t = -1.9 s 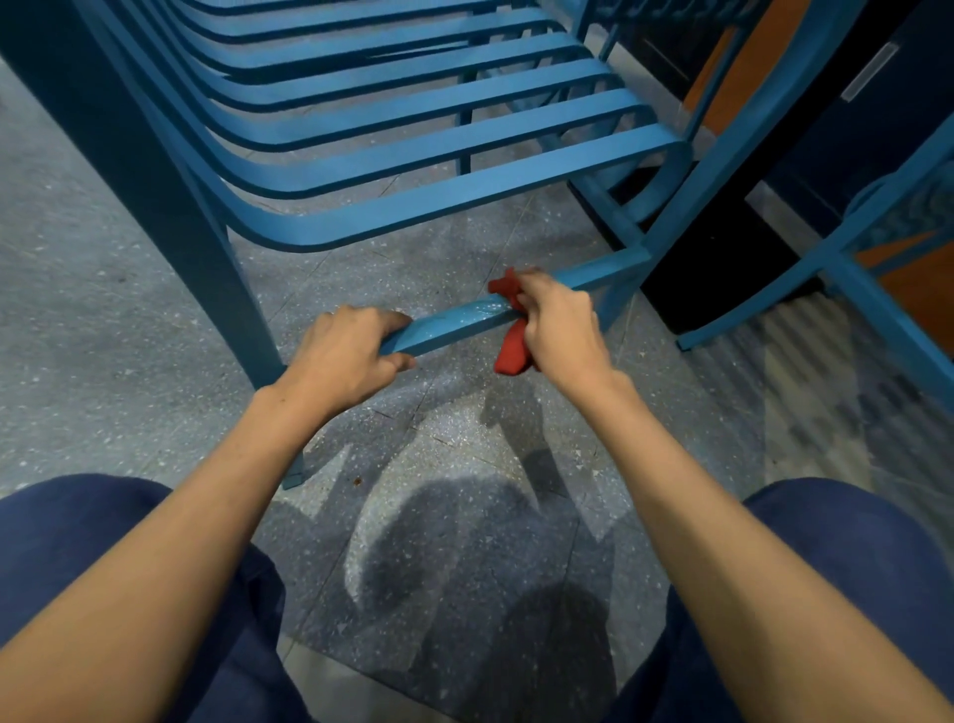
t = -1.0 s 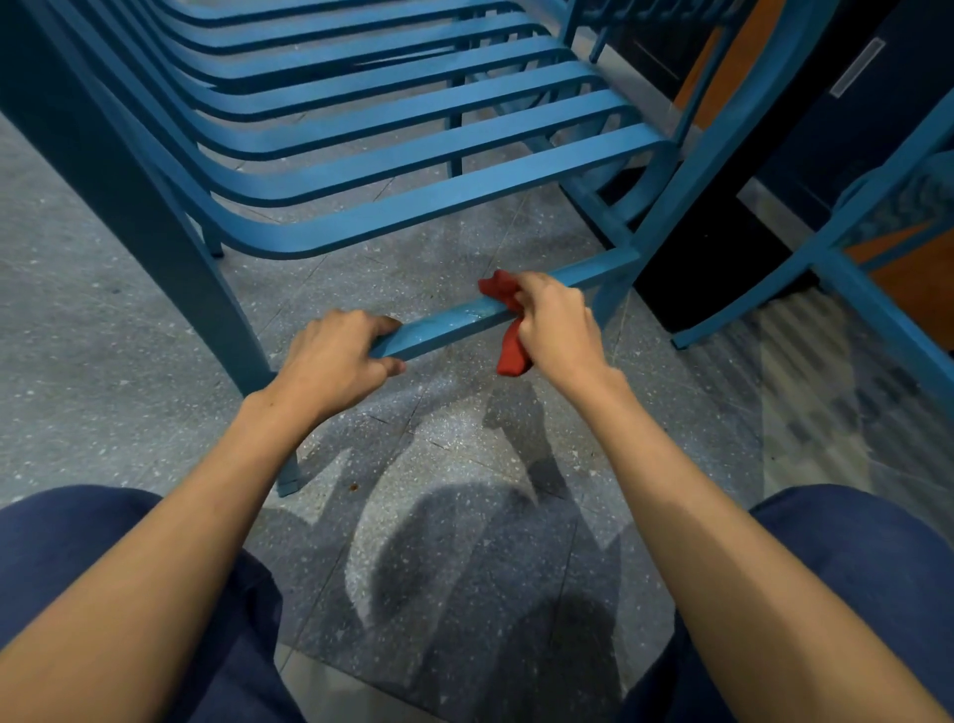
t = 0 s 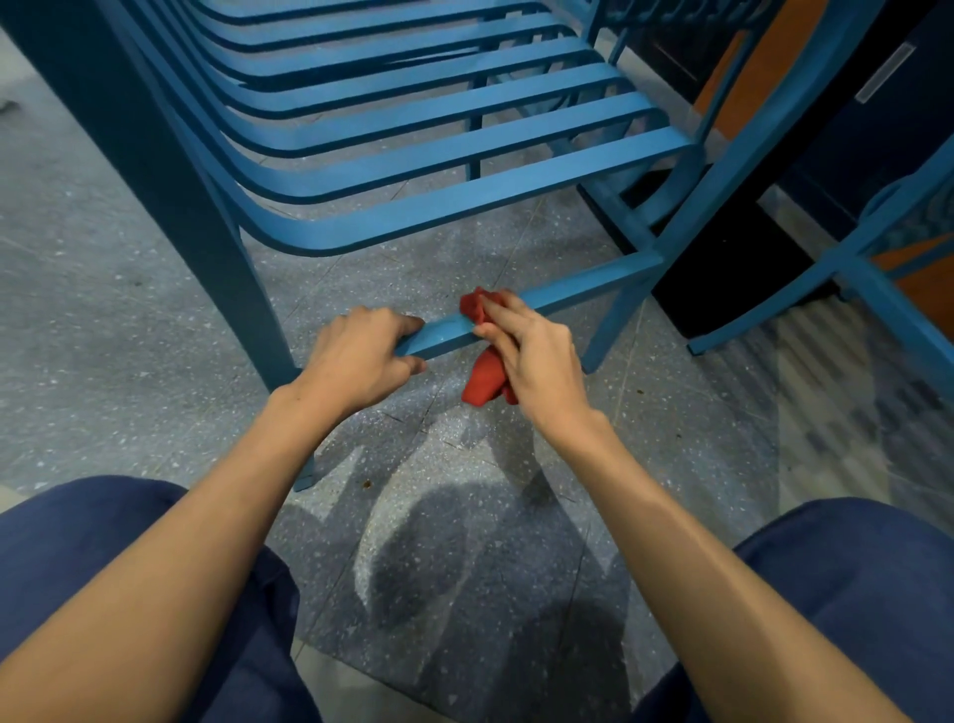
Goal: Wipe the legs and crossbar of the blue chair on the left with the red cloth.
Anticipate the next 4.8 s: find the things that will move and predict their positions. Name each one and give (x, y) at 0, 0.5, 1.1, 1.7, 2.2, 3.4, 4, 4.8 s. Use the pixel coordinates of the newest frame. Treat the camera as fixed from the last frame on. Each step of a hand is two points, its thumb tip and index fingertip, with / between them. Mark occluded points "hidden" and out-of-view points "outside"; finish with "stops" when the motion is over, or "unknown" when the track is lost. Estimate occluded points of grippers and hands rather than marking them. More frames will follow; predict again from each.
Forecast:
red cloth: (483, 349) (496, 345) (497, 342) (460, 356) (426, 373) (379, 410) (389, 398) (426, 383)
left hand: (428, 353)/(428, 320) (429, 357)/(427, 322) (419, 360)/(419, 327) (422, 382)/(426, 359) (314, 431)/(272, 452) (297, 399)/(288, 364) (296, 397)/(285, 350) (330, 432)/(280, 422)
right hand: (479, 323)/(478, 297) (492, 300)/(487, 287) (504, 294)/(494, 286) (472, 313)/(462, 303) (434, 319)/(425, 313) (370, 385)/(342, 347) (386, 367)/(369, 330) (420, 362)/(418, 318)

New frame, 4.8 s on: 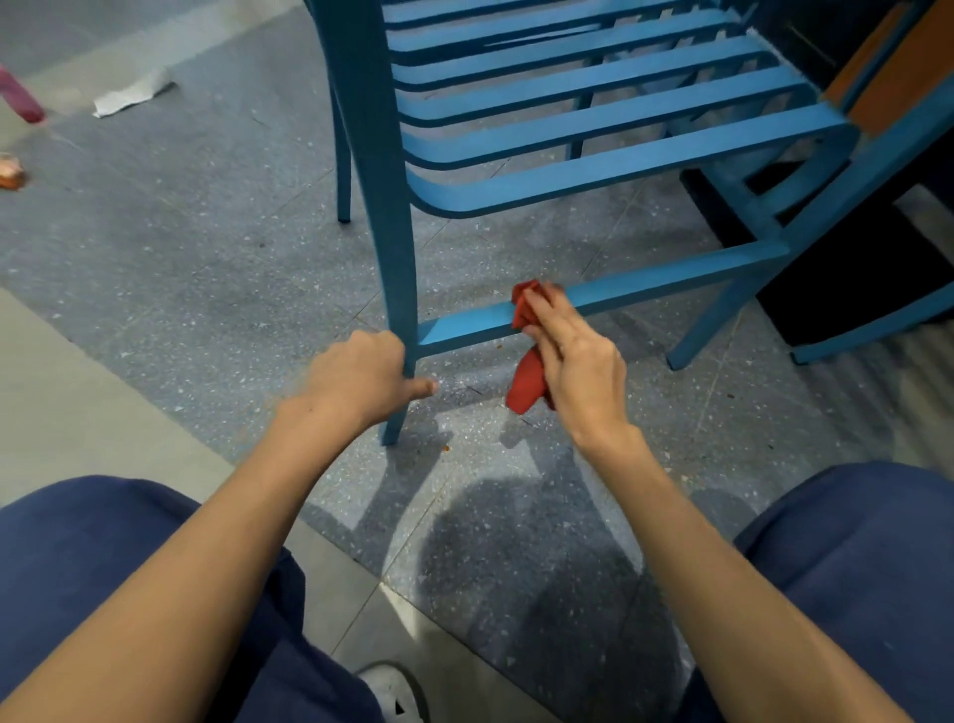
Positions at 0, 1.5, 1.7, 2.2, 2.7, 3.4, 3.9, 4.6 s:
red cloth: (528, 352) (636, 313) (675, 305) (698, 301) (731, 299) (772, 298) (678, 315) (576, 330)
left hand: (436, 386)/(391, 373) (512, 324)/(522, 289) stops
right hand: (525, 331)/(528, 288) (666, 305)/(664, 255) (707, 298)/(690, 241) (735, 276)/(704, 235) (766, 294)/(781, 230) (821, 272)/(781, 255) (716, 301)/(706, 257) (590, 324)/(585, 262)

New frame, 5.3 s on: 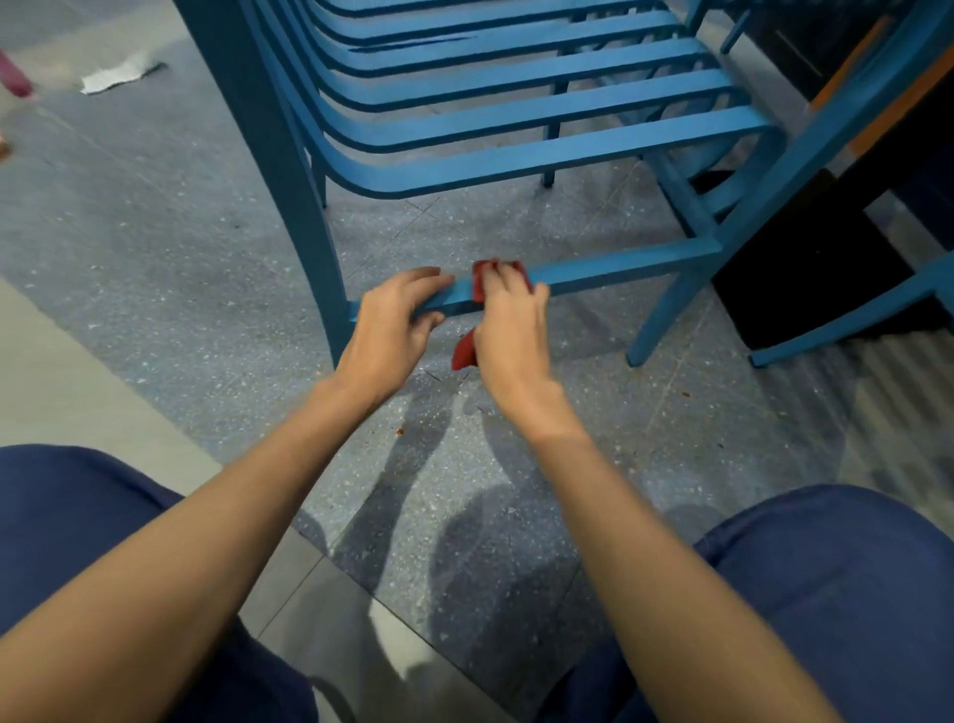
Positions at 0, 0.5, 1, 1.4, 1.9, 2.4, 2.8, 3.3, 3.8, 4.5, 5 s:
red cloth: (475, 316) (473, 318) (374, 386) (329, 419) (296, 419) (334, 416) (334, 419) (338, 417) (342, 405) (337, 403) (337, 383)
left hand: (436, 317)/(447, 275) (394, 374)/(399, 354) (342, 389)/(368, 385) (331, 386)/(343, 393) (293, 412)/(279, 388) (340, 432)/(334, 398) (349, 436)/(329, 397) (361, 434)/(327, 396) (374, 418)/(326, 380) (361, 427)/(325, 378) (364, 408)/(323, 349)
right hand: (488, 299)/(489, 259) (500, 304)/(490, 257) (391, 357)/(366, 331) (359, 393)/(337, 342) (360, 331)/(362, 315) (359, 321)/(358, 311) stops

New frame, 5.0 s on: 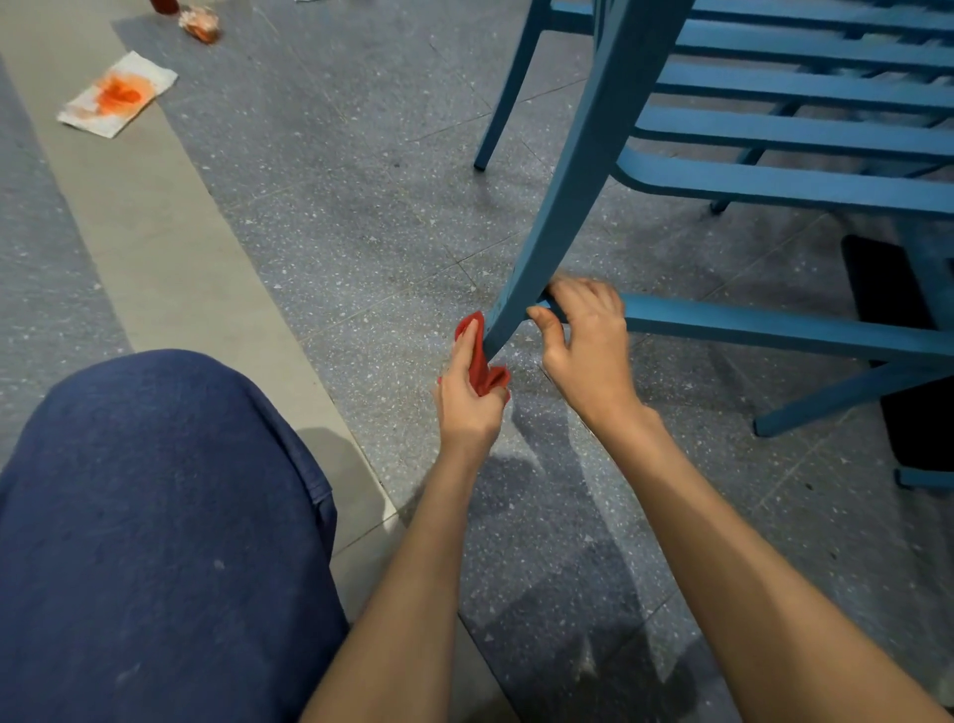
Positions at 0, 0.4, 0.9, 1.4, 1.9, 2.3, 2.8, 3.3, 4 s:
red cloth: (480, 358) (473, 359) (474, 352) (494, 321) (504, 322) (494, 323) (527, 273) (515, 295) (518, 286)
left hand: (497, 391)/(478, 319) (481, 382)/(471, 327) (492, 379)/(478, 324) (526, 357)/(468, 280) (525, 356)/(520, 286) (515, 359)/(510, 279) (553, 322)/(546, 211) (537, 332)/(520, 235) (538, 325)/(530, 232)
right hand: (537, 306)/(537, 287) (536, 306)/(537, 290) (535, 307)/(535, 289) (536, 308)/(536, 289) (537, 307)/(535, 284) (536, 309)/(534, 289) (559, 321)/(535, 301) (546, 310)/(531, 289) (549, 312)/(531, 284)

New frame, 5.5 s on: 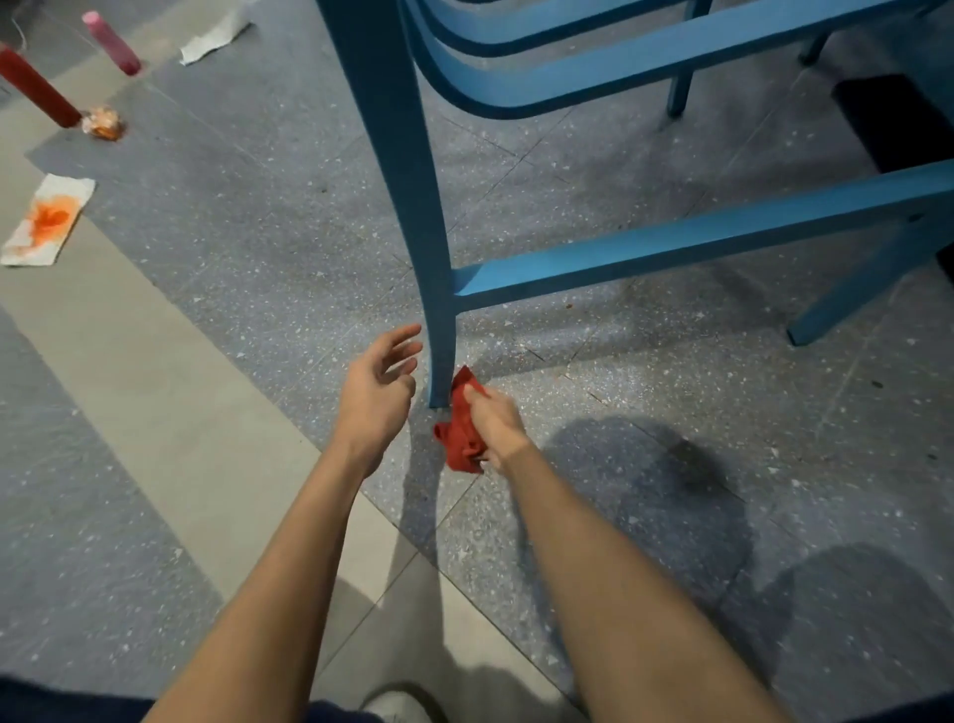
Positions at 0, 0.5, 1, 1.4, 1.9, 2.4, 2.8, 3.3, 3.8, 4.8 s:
red cloth: (462, 425) (441, 416) (443, 399) (442, 400) (441, 383) (442, 378) (435, 394) (439, 376) (439, 349) (430, 390)
left hand: (403, 384)/(421, 330) (399, 387)/(438, 332) (411, 367)/(435, 336) (412, 368)/(437, 333) (419, 300)/(450, 301) (421, 303)/(450, 308) (415, 304)/(448, 305) (381, 299)/(439, 308) (382, 301)/(431, 309) (369, 318)/(434, 327)
right hand: (464, 387)/(455, 397) (455, 401)/(444, 389) (454, 400)/(442, 383) (452, 399)/(442, 387) (451, 391)/(452, 370) (461, 372)/(451, 359) (459, 376)/(455, 371) (449, 369)/(451, 355) (453, 339)/(447, 312) (452, 371)/(450, 376)

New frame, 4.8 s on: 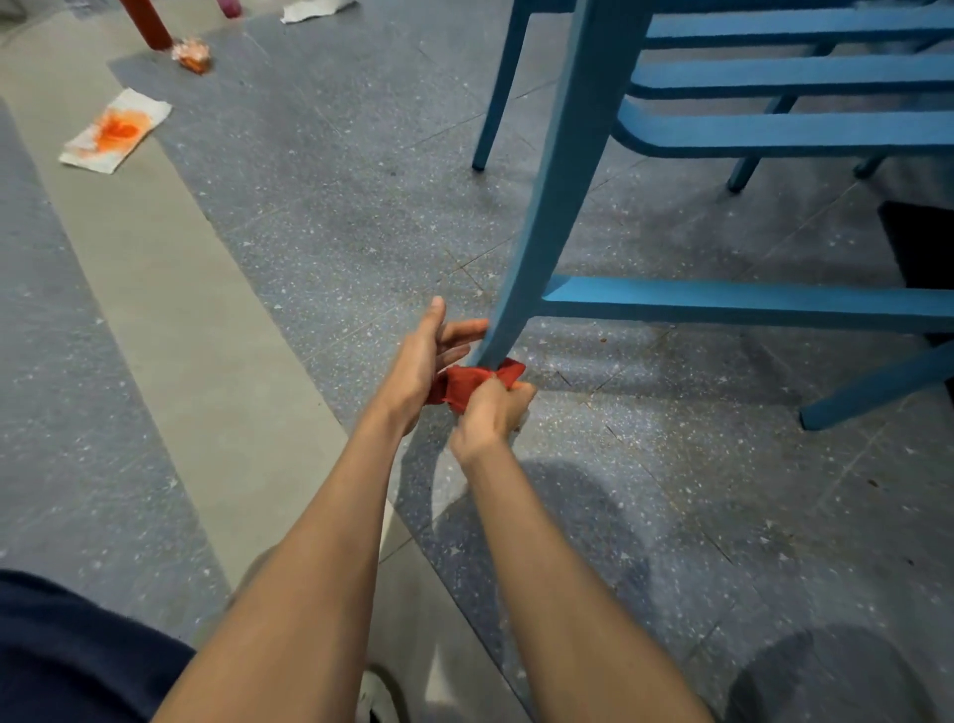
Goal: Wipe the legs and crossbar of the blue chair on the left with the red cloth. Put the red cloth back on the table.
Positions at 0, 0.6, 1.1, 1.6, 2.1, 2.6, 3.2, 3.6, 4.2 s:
red cloth: (471, 385) (465, 388) (459, 404) (524, 369) (708, 397) outside hidden hidden hidden
left hand: (439, 302)/(493, 326) (414, 342)/(453, 359) (429, 405)/(446, 392) (481, 384)/(497, 384) (694, 355)/(702, 403) outside unknown
right hand: (496, 372)/(494, 377) (481, 397)/(489, 380) (483, 381)/(468, 386) (542, 363)/(541, 343) (722, 374)/(725, 360) outside unknown

